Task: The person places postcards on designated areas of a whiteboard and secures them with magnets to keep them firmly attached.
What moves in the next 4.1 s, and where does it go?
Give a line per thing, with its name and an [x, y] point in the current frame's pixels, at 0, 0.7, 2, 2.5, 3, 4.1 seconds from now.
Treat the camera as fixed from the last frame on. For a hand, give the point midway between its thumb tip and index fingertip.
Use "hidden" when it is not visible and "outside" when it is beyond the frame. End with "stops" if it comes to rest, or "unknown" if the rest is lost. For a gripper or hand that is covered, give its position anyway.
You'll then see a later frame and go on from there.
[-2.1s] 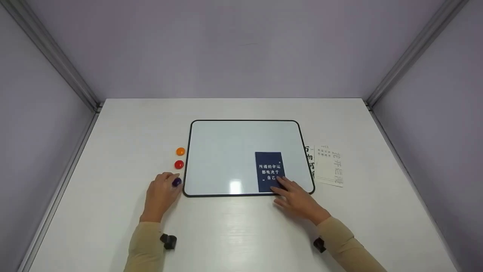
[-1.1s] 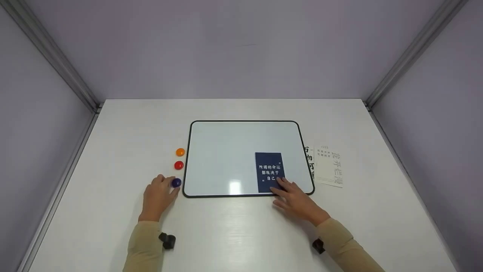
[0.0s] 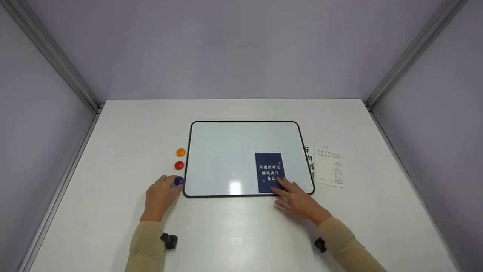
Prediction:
round blue magnet: [179, 181] [186, 178] [204, 173] [210, 171] [218, 168] [236, 168]
left hand: [181, 181] [188, 178] [206, 173] [212, 171] [219, 168] [237, 168]

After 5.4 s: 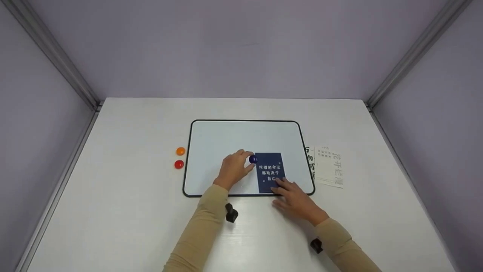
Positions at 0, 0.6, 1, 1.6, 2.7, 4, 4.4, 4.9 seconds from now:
round blue magnet: [253, 159] [257, 158] [262, 155] [265, 156] stops
left hand: [254, 158] [257, 156] [263, 154] [266, 154] [268, 151] [265, 149] [258, 153] [254, 157]

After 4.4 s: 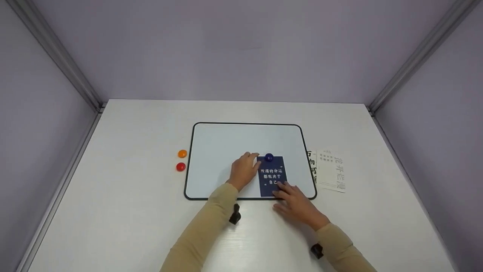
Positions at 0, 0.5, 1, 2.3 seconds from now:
left hand: [260, 157] [256, 161] [250, 170] [225, 179]

